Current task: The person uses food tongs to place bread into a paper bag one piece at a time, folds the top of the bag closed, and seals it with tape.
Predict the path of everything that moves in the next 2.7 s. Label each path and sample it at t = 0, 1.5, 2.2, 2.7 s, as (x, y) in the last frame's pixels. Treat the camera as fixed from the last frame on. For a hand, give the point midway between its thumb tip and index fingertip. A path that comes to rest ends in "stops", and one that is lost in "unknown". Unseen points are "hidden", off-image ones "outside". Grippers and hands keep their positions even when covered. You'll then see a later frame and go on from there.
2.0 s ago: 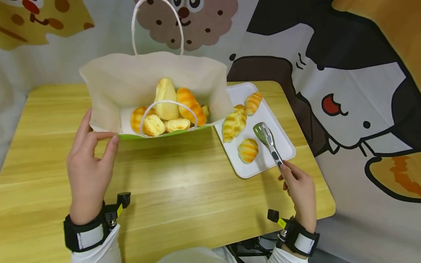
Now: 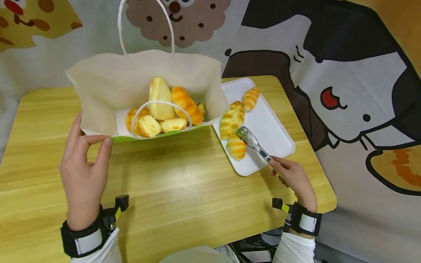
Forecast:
metal food tongs: (257, 147) (281, 143) (303, 104) (296, 71)
small round croissant: (236, 148) (257, 132) (270, 85) (246, 59)
right hand: (272, 161) (293, 159) (316, 127) (317, 101)

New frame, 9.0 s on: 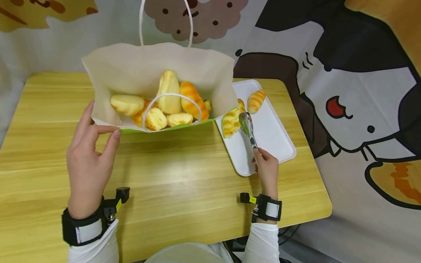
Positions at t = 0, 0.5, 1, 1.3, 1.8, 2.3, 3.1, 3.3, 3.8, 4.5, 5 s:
metal food tongs: (250, 133) (253, 134) (261, 134) (268, 131) (285, 124) (300, 97) (264, 68) (244, 71) (209, 86) (178, 94) (169, 84)
long braided bread: (232, 119) (234, 122) (243, 118) (249, 112) (261, 96) (273, 61) (196, 23) (160, 27) (132, 64) (135, 104) (138, 102)
right hand: (258, 148) (261, 151) (268, 152) (276, 150) (291, 143) (306, 123) (283, 97) (270, 100) (243, 103) (206, 98) (201, 94)

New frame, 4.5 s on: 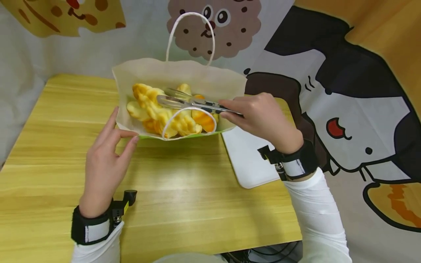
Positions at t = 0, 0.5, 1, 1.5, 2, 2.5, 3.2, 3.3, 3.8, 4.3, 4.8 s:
metal food tongs: (197, 104) (191, 96) (221, 91) (253, 84) (278, 101) (281, 123) (277, 135) (275, 137) (269, 141) (267, 138) (266, 134)
right hand: (222, 110) (217, 106) (246, 107) (269, 108) (284, 123) (285, 141) (280, 152) (278, 154) (274, 158) (273, 154) (272, 149)

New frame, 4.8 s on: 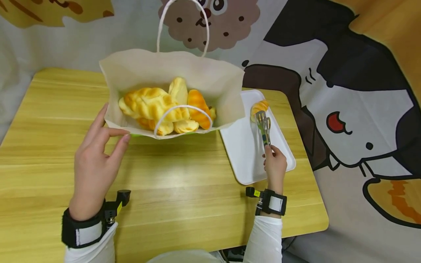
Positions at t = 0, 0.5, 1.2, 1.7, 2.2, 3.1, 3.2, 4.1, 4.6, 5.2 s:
metal food tongs: (265, 130) (263, 130) (258, 126) (261, 127) (263, 131) (290, 124) (290, 123) (258, 120) (243, 113) (235, 111)
orange striped bread roll: (259, 110) (259, 110) (258, 106) (258, 105) (259, 106) (301, 78) (301, 71) (227, 61) (191, 81) (186, 92)
right hand: (271, 145) (267, 142) (258, 141) (262, 143) (265, 146) (283, 147) (284, 146) (269, 140) (266, 130) (259, 124)

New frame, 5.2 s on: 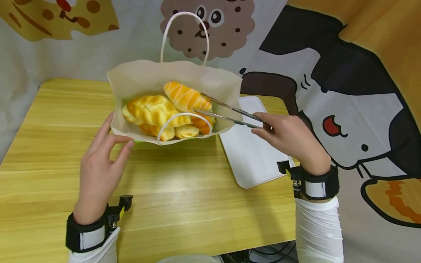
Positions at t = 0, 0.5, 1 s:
metal food tongs: (234, 115) (239, 115) (263, 120)
left hand: (132, 143) (131, 143) (132, 131)
right hand: (257, 128) (258, 127) (276, 141)

